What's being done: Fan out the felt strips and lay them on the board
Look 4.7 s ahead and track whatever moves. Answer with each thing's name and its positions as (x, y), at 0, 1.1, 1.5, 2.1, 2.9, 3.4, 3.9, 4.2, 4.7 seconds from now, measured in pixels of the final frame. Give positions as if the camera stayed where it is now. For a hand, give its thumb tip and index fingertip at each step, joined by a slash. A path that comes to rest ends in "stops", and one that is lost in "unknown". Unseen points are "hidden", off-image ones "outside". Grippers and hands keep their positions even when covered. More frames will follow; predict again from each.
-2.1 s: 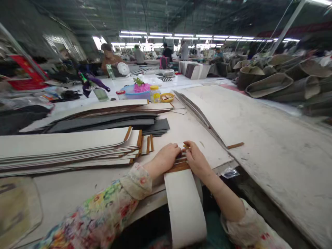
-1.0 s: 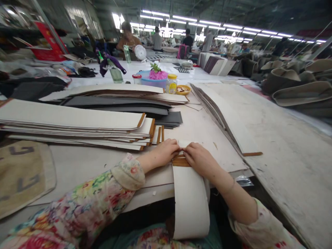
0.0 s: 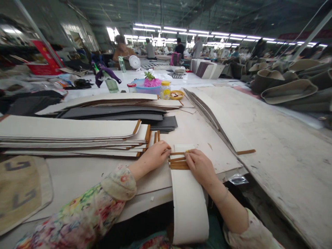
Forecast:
left hand: (171, 151)/(171, 152) (187, 148)/(191, 145) (190, 148)/(193, 147) (190, 152)/(191, 153) (181, 151)/(182, 147) (180, 150)/(180, 151) (171, 148)/(178, 144) (180, 181)/(176, 153) (180, 186)/(174, 159)
right hand: (187, 155)/(184, 159) (191, 154)/(187, 158) (192, 154)/(188, 158) (202, 149)/(198, 141) (189, 151)/(185, 145) (187, 150)/(186, 152) (193, 153)/(185, 152) (192, 146)/(186, 142) (210, 156)/(199, 149)

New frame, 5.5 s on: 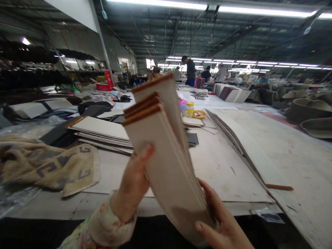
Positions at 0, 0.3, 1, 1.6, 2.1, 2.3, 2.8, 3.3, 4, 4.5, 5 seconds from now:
small bundle of white felt strips with brown ends: (169, 169) (126, 160) (146, 159) (141, 156) (137, 158) (140, 159) (147, 160) (147, 159) (147, 159) (141, 159) (144, 163)
plain white felt strip: hidden hidden hidden hidden hidden hidden hidden (131, 135) (136, 120) (163, 108) (165, 115)
white felt strip with brown ends: (104, 127) (104, 127) (104, 127) (104, 127) (104, 127) (104, 127) (104, 127) (118, 133) (117, 126) (135, 131) (135, 131)
left hand: (151, 144)/(158, 139) (64, 128)/(80, 119) (107, 160)/(105, 154) (168, 162)/(168, 149) (155, 147)/(155, 143) (151, 143)/(151, 141) (152, 144)/(154, 143) (148, 139)/(149, 131) (141, 136)/(140, 124) (153, 146)/(157, 141) (153, 147)/(156, 142)
right hand: (199, 222)/(200, 181) (201, 203)/(190, 191) (178, 167)/(174, 152) (204, 168)/(216, 153) (188, 135)/(184, 137) (168, 136)/(167, 138) (164, 141)/(160, 139) (163, 137)/(160, 136) (160, 115)/(158, 112) (180, 102)/(185, 95) (163, 140)/(152, 138)

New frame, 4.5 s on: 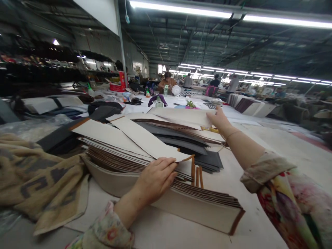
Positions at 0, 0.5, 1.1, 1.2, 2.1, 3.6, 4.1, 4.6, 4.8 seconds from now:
small bundle of white felt strips with brown ends: (158, 194) (162, 202) (159, 204) (159, 205) (158, 200) (159, 194) (191, 143) (151, 145) (149, 145)
plain white felt strip: (179, 116) (181, 125) stops
white felt strip with brown ends: (145, 140) (136, 143) (136, 146) (129, 144) (121, 142) (145, 148) hidden hidden hidden
left hand: (175, 175)/(178, 166) (175, 176)/(177, 166) (175, 176)/(171, 177) (175, 176)/(170, 177) (186, 203)/(173, 192) unknown
right hand: (207, 113)/(212, 105) (186, 164)/(171, 159) (195, 165)/(183, 162) (190, 159)/(176, 157) (172, 159)/(161, 156) (241, 237)/(228, 215) (242, 165)/(226, 153) (216, 178)/(205, 182) (213, 176)/(204, 182)

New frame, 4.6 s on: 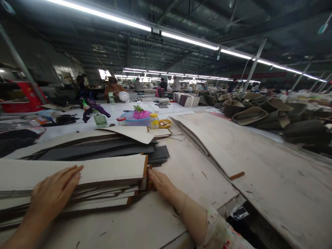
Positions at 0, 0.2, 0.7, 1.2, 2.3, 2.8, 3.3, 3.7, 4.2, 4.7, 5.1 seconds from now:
small bundle of white felt strips with brown ends: (70, 174) (67, 175) (60, 181) (58, 180) (62, 225) (48, 233) hidden hidden hidden hidden hidden
large stack of white and brown felt strips: (75, 201) (75, 201) (75, 201) (75, 201) (88, 238) (95, 225) (123, 204) (121, 209) (127, 190) (142, 190) (143, 189)
left hand: (77, 176)/(82, 168) (76, 178)/(80, 169) (71, 181)/(77, 172) (67, 182)/(76, 174) outside outside/(61, 247) unknown
right hand: (151, 172)/(147, 180) (150, 172)/(148, 180) (150, 171)/(149, 169) (141, 182)/(139, 176) (63, 194)/(67, 222) (22, 232)/(40, 205) (113, 223)/(104, 180) outside/(97, 190) (119, 211)/(110, 178) (151, 201)/(141, 173) (148, 199)/(141, 169)

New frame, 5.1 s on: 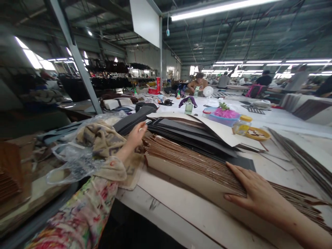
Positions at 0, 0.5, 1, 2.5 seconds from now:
left hand: (148, 128)/(150, 125) (142, 131)/(151, 134) (153, 132)/(160, 136) (212, 185)/(218, 156)

